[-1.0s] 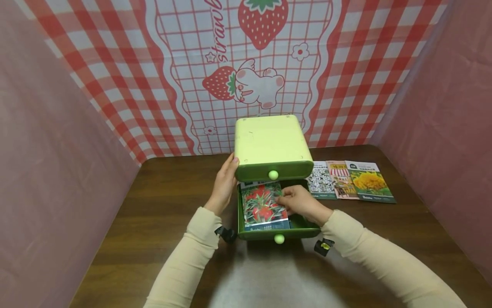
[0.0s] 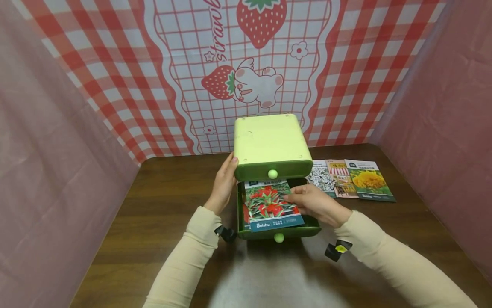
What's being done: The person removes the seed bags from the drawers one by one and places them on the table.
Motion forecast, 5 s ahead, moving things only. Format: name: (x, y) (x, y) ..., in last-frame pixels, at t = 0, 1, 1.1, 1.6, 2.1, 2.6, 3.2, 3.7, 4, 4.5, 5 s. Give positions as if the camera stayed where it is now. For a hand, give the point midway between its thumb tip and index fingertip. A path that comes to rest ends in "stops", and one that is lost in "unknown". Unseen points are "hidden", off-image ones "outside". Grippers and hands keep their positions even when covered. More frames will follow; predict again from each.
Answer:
red balsam flower seed packet: (271, 203) (303, 210) hidden (341, 181) (342, 189) (331, 205) (326, 210) (325, 213) stops
right hand: (294, 199) (321, 205) (327, 198) (359, 182) (355, 190) (342, 204) (338, 212) (340, 215) (342, 214) (343, 213) (344, 207)

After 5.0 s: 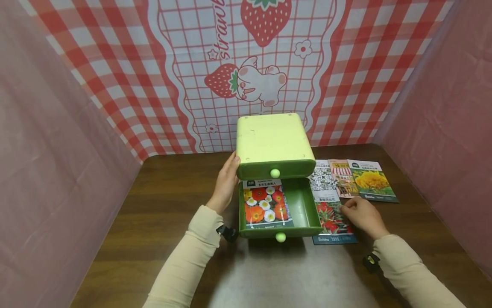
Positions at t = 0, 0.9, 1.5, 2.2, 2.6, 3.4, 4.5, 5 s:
right hand: (346, 207) (316, 183) (289, 188) (278, 196) (277, 201) (277, 195) (285, 191) (281, 202)

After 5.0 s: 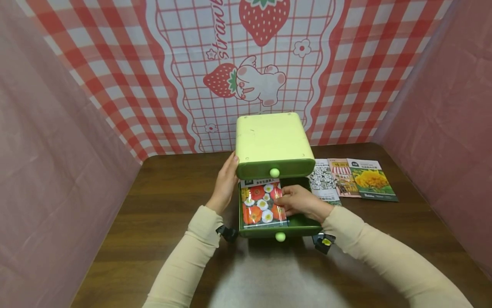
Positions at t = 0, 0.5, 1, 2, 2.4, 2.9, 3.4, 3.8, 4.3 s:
orange and white poppy seed packet: (263, 204) (266, 201) (273, 200) (303, 209) (325, 210) (346, 199) (357, 202) (361, 210) (364, 215)
right hand: (280, 202) (284, 198) (288, 194) (317, 199) (336, 200) (360, 192) (375, 195) (379, 203) (381, 209)

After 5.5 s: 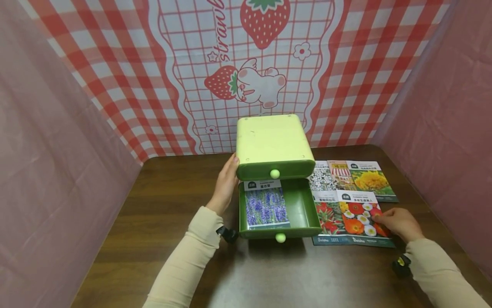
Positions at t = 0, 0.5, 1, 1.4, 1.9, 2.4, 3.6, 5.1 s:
right hand: (382, 219) (382, 220) (382, 206) (362, 190) (320, 191) (293, 193) (278, 200) (284, 186)

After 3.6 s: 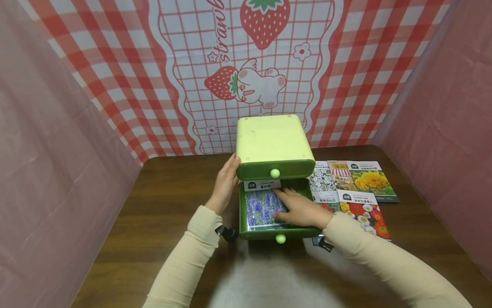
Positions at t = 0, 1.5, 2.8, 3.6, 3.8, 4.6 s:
purple lavender seed packet: (266, 206) (263, 206) (264, 206) (275, 203) (280, 201) (311, 214)
right hand: (278, 200) (284, 187) (283, 203) (297, 197) (302, 196) (327, 207)

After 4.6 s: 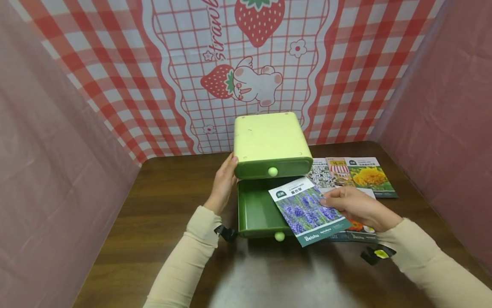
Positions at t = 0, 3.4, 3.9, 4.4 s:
purple lavender seed packet: (309, 211) hidden hidden (392, 218)

